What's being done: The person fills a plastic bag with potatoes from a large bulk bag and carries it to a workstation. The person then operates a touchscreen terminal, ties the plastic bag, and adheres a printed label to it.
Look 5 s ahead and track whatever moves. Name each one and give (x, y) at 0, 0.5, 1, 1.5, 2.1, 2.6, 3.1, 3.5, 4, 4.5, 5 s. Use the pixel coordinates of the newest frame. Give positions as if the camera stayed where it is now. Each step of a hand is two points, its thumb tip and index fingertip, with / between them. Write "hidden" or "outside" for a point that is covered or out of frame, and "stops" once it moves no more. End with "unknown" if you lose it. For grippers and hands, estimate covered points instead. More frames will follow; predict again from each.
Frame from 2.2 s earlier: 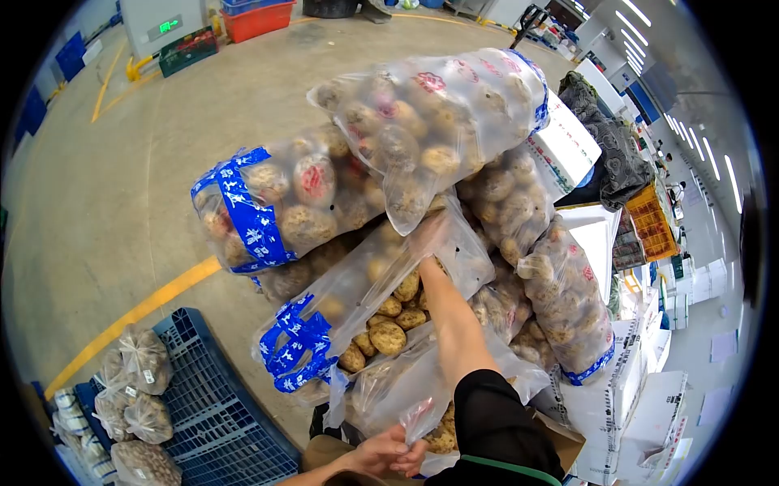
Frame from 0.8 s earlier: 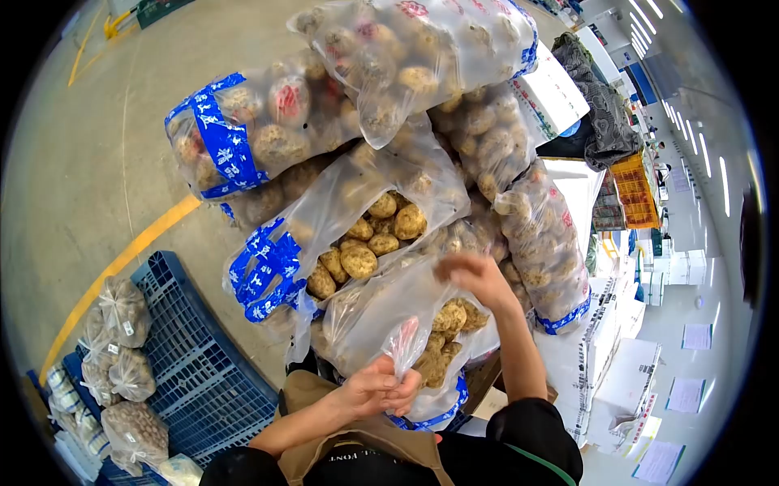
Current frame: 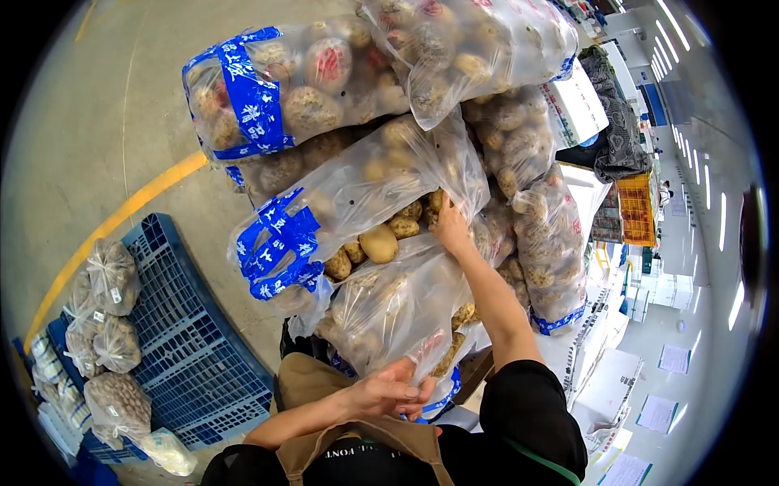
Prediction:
translucent plastic carrier bag: (396, 316) (398, 311) (399, 314) (439, 330) (498, 461) (466, 456) outside outside outside outside hidden
left hand: (417, 394)/(438, 340) (435, 402)/(457, 354) (422, 394)/(444, 348) (438, 410)/(439, 384) outside outside outside outside outside outside unknown
right hand: (434, 230)/(451, 192) (434, 211)/(445, 198) (473, 273)/(494, 233) (502, 324)/(516, 324) (519, 484)/(525, 467) (508, 473)/(494, 472) outside outside outside unknown

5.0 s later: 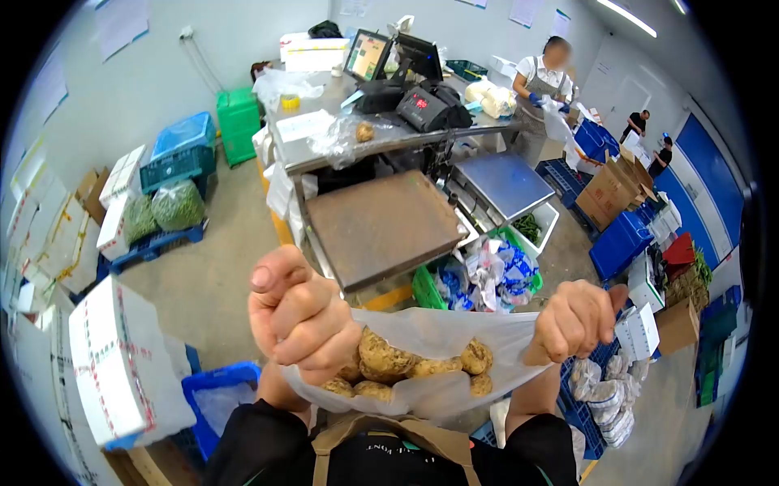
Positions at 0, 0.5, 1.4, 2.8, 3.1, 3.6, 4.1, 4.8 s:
translucent plastic carrier bag: (414, 362) (430, 95) (411, 112) (372, 188) (351, 233) hidden hidden hidden
left hand: (273, 274)/(248, 274) (365, 53)/(368, 43) (364, 106)/(387, 111) (363, 219)/(370, 234) (343, 372)/(337, 365) outside outside unknown
right hand: (628, 286)/(606, 340) (511, 76)/(510, 88) (453, 102)/(442, 118) (389, 142)/(390, 145) (334, 302)/(320, 302) (253, 456)/(243, 460) outside unknown

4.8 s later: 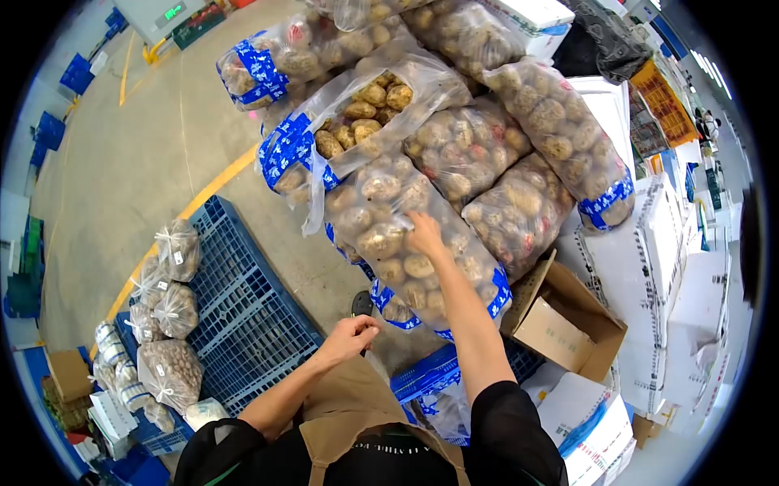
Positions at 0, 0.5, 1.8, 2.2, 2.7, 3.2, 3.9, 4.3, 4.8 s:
bulk potato sack with blue bands: (408, 243) (403, 234) (414, 241) (419, 252) (416, 253) (416, 251) (421, 248) (435, 264) (439, 278)
large oblong potato: hidden hidden hidden (461, 278) (461, 278) (454, 282) (497, 301) (490, 395) (452, 432)
left hand: (377, 330)/(378, 329) (386, 260)/(387, 261) (473, 321)/(473, 318) (536, 373)/(535, 372) (430, 303)/(433, 297) (418, 279)/(416, 271) (392, 246)/(396, 230) (390, 256)/(405, 226) (402, 267)/(418, 244)
right hand: (415, 229)/(407, 213) (406, 210)/(396, 202) (482, 317)/(482, 314) (556, 389)/(559, 386) (506, 271)/(499, 261) (467, 282)/(444, 269) (504, 313)/(506, 280) (499, 409)/(501, 386) (460, 444)/(466, 428)

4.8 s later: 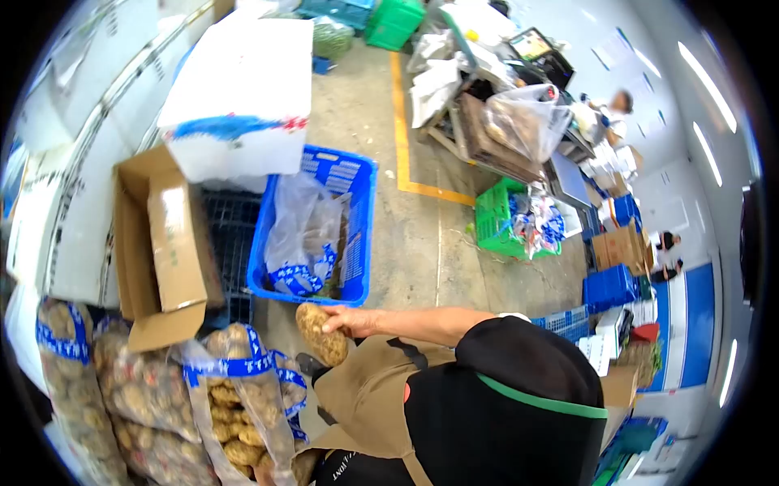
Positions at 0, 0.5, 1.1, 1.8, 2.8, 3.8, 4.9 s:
bulk potato sack with blue bands: (243, 407) (239, 396) (236, 423) (237, 422) (240, 430) (228, 424) hidden
large oblong potato: (321, 334) (347, 348) (327, 317) (294, 360) (303, 436) (294, 442) (548, 193)
large thick potato: (241, 452) (241, 452) (241, 452) (241, 452) (241, 452) (253, 467) (448, 184)
left hand: (271, 450)/(249, 453) (262, 424)/(242, 422) (282, 459)/(263, 470) (272, 458)/(256, 470) (289, 472)/(290, 474) (252, 472)/(233, 471) (465, 172)/(456, 171)
right hand: (323, 330)/(306, 314) (351, 346)/(334, 328) (331, 308)/(319, 304) (293, 357)/(279, 346) (312, 443)/(282, 441) (302, 452)/(275, 441) (562, 195)/(549, 188)

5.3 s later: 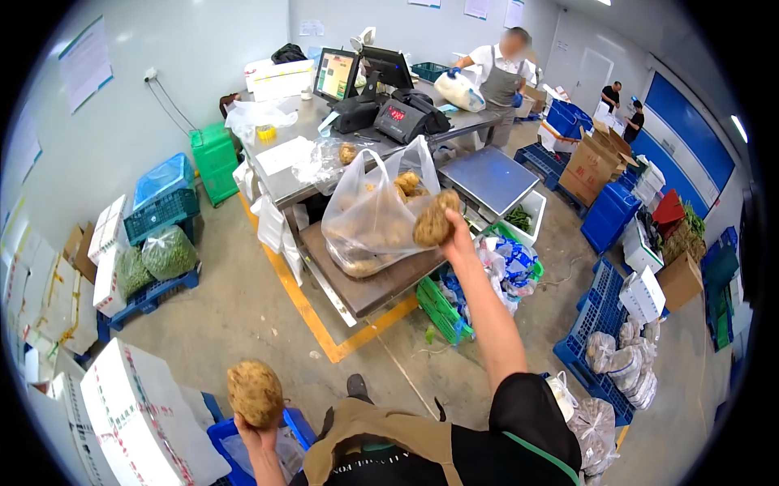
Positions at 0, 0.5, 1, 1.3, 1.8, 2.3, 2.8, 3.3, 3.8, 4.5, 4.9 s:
translucent plastic carrier bag: (380, 216) (380, 216) (400, 193) (400, 190) (392, 194) (390, 193) (391, 212) (386, 213) (377, 214) (390, 201) (390, 201)
large oblong potato: (436, 219) (406, 181) hidden hidden hidden hidden hidden hidden hidden hidden hidden
large thick potato: (256, 392) (282, 167) (406, 180) (374, 212) (394, 202) (400, 206) stops
left hand: (235, 411)/(244, 387) (258, 168)/(259, 160) (403, 160)/(404, 167) (381, 196)/(384, 203) (382, 195)/(383, 183) (377, 193)/(379, 187) (365, 167)/(368, 166) (295, 198)/(298, 198) (227, 247)/(227, 248) (207, 200)/(209, 197) (215, 177)/(216, 179)
right hand: (447, 211)/(442, 200) (400, 173)/(414, 171) (370, 196)/(357, 205) (370, 196)/(358, 205) (365, 212)/(362, 218) (421, 195)/(425, 188) (421, 209)/(414, 196) (459, 177)/(459, 179) (435, 185)/(440, 188) (295, 128)/(298, 119) (268, 131)/(272, 125)

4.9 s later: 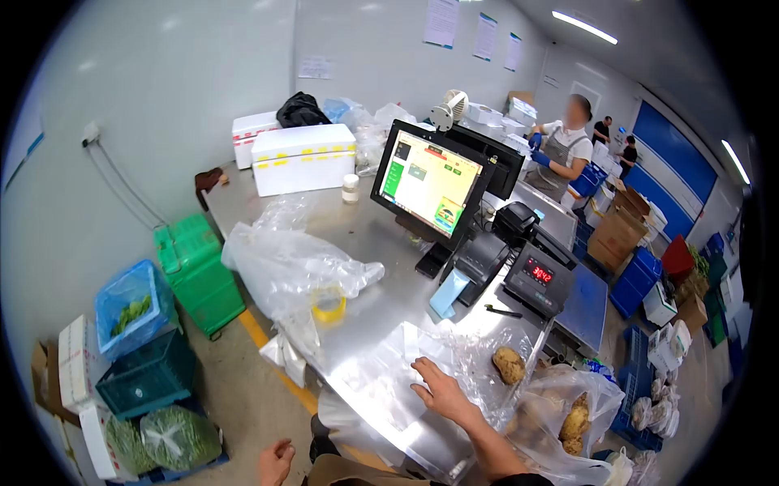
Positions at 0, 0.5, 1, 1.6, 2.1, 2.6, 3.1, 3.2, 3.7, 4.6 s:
left hand: (290, 449)/(287, 442) (321, 210)/(325, 208) (329, 236)/(330, 231) (326, 235)/(328, 231) (325, 234)/(328, 231) (326, 233)/(328, 231) (326, 232)/(328, 230) (326, 233)/(328, 231) (326, 233)/(328, 231) (330, 192)/(336, 195)
right hand: (415, 389)/(416, 367) (381, 240)/(389, 229) (381, 200)/(386, 190) (389, 180)/(394, 171) (361, 216)/(365, 207) (366, 243)/(372, 235) (358, 251)/(364, 244) (356, 255)/(362, 247) (350, 255)/(355, 247) (407, 313)/(417, 302)

